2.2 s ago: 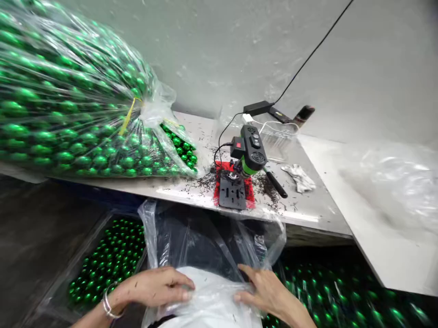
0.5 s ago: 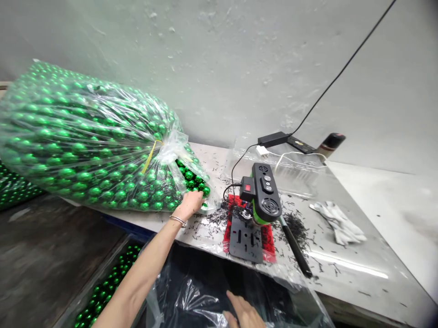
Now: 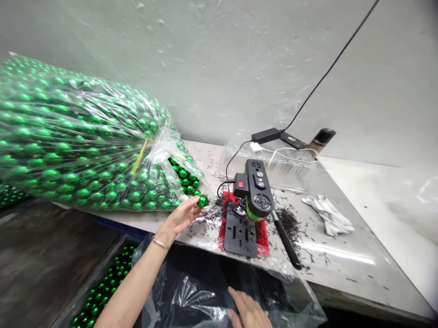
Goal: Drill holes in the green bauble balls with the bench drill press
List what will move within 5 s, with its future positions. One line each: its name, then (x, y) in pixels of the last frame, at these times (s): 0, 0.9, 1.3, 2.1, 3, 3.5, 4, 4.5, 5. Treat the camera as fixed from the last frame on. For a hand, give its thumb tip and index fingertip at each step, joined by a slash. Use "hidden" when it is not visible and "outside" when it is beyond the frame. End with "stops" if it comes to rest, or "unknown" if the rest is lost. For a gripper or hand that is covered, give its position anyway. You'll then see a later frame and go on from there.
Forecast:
clear plastic bag liner: (219, 287) (217, 296) (219, 295) (217, 291) stops
black drill press lever: (286, 241) (286, 241) (286, 241) (275, 255) (284, 248) (279, 249) (279, 249) (279, 251) (271, 257)
shiny green bauble: (203, 201) (236, 227) (241, 227) (243, 229) (236, 240) hidden hidden hidden hidden
shiny green bauble: hidden hidden hidden hidden hidden hidden (216, 203) (240, 224) (245, 226)
left hand: (200, 198)/(205, 196) (240, 231)/(238, 221) (244, 232)/(242, 221) (246, 234)/(242, 223) (242, 251)/(238, 234) (202, 193)/(198, 194) (213, 202)/(216, 196) (242, 231)/(240, 221) (246, 235)/(243, 224)
right hand: (230, 309)/(226, 290) (250, 303)/(246, 279) (253, 300)/(249, 275) (268, 247)/(258, 239) (278, 236)/(270, 251) (274, 240)/(268, 255) (273, 240)/(267, 255) (272, 241)/(264, 253) (267, 252)/(258, 256)

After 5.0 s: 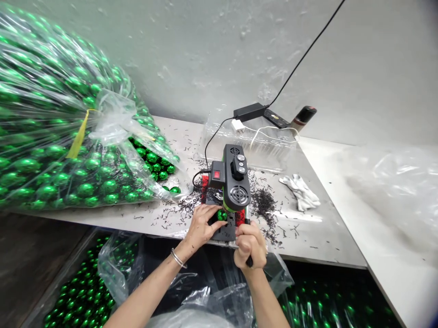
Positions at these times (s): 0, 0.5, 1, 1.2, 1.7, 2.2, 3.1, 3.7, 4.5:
black drill press lever: (248, 246) (242, 240) (266, 229) (262, 230) (259, 234) (258, 238) (247, 245) (245, 239) (261, 231)
shiny green bauble: (222, 215) (221, 216) (207, 251) (194, 293) hidden hidden hidden hidden hidden
shiny green bauble: (175, 190) (175, 190) (175, 190) (177, 190) (182, 187) (216, 211) (222, 215) (221, 214) hidden
left hand: (225, 220)/(222, 209) (226, 220)/(223, 208) (220, 252)/(211, 220) (184, 195)/(184, 187) (183, 186)/(186, 180) (218, 216)/(218, 206) (223, 219)/(221, 209) (226, 220)/(222, 207) (169, 190)/(169, 190)
right hand: (244, 241)/(235, 245) (241, 241)/(232, 244) (258, 222)/(251, 241) (253, 225)/(246, 245) (253, 229)/(245, 245) (253, 229)/(244, 244) (244, 242)/(235, 244) (241, 238)/(234, 246) (252, 227)/(247, 245)

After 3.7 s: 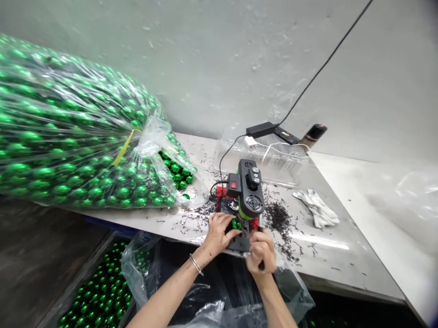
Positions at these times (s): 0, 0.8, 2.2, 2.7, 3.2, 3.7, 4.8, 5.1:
black drill press lever: (261, 251) (276, 243) (273, 248) (263, 252) (257, 250) (284, 241) (273, 243) (272, 243)
shiny green bauble: (186, 197) hidden (236, 223) (236, 225) (236, 224) (233, 238) hidden hidden
left hand: (240, 230)/(237, 217) (187, 198)/(188, 199) (235, 227)/(235, 217) (238, 229)/(235, 218) (238, 230)/(235, 218) (237, 246)/(234, 231) (190, 185)/(192, 181) (192, 177)/(192, 170)
right hand: (258, 245)/(251, 254) (268, 233)/(264, 249) (267, 236)/(259, 249) (260, 248)/(250, 251) (257, 248)/(247, 251) (277, 225)/(270, 246) (267, 235)/(261, 250) (266, 236)/(261, 253)

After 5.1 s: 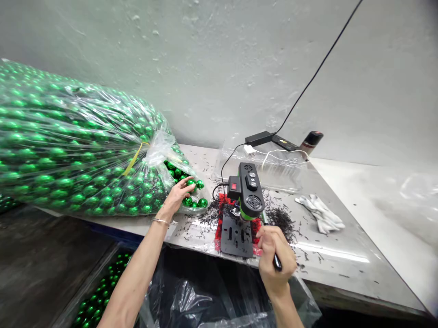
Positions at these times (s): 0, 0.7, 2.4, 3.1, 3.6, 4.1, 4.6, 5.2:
black drill press lever: (272, 244) (272, 248) (279, 238) (279, 237) (276, 239) (269, 252) (264, 257) (280, 238)
shiny green bauble: (190, 185) (216, 213) (207, 206) (224, 222) (239, 228) (240, 228) (239, 228) (236, 242)
left hand: (195, 183)/(195, 177) (214, 213)/(217, 203) (209, 205)/(208, 200) (227, 223)/(225, 216) (239, 235)/(238, 223) (240, 235)/(238, 223) (241, 235)/(238, 224) (242, 251)/(236, 233)
right hand: (265, 236)/(261, 252) (266, 238)/(260, 252) (306, 303)/(308, 287) (271, 253)/(267, 240) (278, 253)/(281, 238) (263, 243)/(256, 249) (259, 250)/(250, 253) (271, 225)/(266, 242)

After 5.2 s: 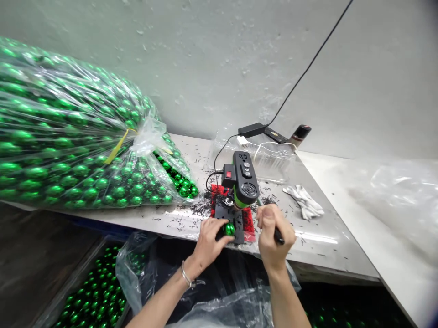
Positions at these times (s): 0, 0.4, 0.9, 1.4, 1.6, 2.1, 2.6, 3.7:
black drill press lever: (271, 224) (267, 228) (266, 230) (268, 232) (267, 234) (256, 243) (257, 240) (266, 230)
shiny green bauble: (229, 230) (207, 256) hidden hidden hidden hidden hidden hidden
shiny green bauble: hidden hidden (210, 206) (229, 216) (231, 219) (231, 219) (231, 219) hidden
left hand: (234, 237)/(229, 221) (192, 188)/(187, 185) (209, 200)/(211, 196) (231, 221)/(229, 211) (233, 221)/(231, 213) (234, 223)/(232, 214) (234, 222)/(232, 212) (201, 189)/(199, 183)
right hand: (264, 212)/(259, 228) (260, 218)/(256, 232) (261, 218)/(256, 235) (262, 217)/(257, 230) (260, 221)/(255, 233) (253, 238)/(244, 239) (254, 232)/(248, 240) (261, 218)/(255, 234)

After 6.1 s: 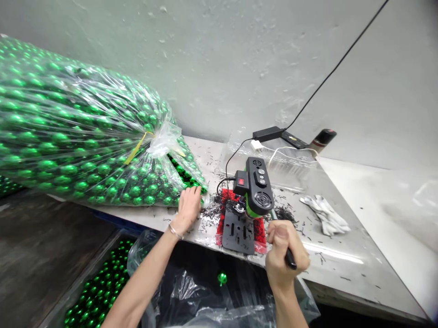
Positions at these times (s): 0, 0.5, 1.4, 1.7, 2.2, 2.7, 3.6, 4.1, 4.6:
black drill press lever: (283, 242) (282, 244) (285, 244) (270, 253) (267, 254) (288, 240) (284, 245) (284, 245) (276, 250)
shiny green bauble: hidden (202, 188) (240, 226) (240, 226) (240, 226) (238, 230) hidden hidden hidden
shiny green bauble: hidden hidden hidden hidden hidden hidden (214, 202) (237, 226) (240, 226)
left hand: (202, 198)/(204, 193) (204, 191)/(204, 186) (241, 231)/(239, 220) (243, 231)/(239, 220) (242, 231)/(240, 220) (242, 241)/(241, 226) (217, 204)/(215, 197) (239, 229)/(237, 219) (240, 230)/(238, 219)
right hand: (276, 229)/(269, 245) (275, 232)/(270, 247) (277, 231)/(269, 244) (267, 246)/(258, 252) (265, 249)/(255, 252) (278, 227)/(271, 242) (277, 230)/(270, 246) (277, 230)/(269, 244) (271, 241)/(262, 250)

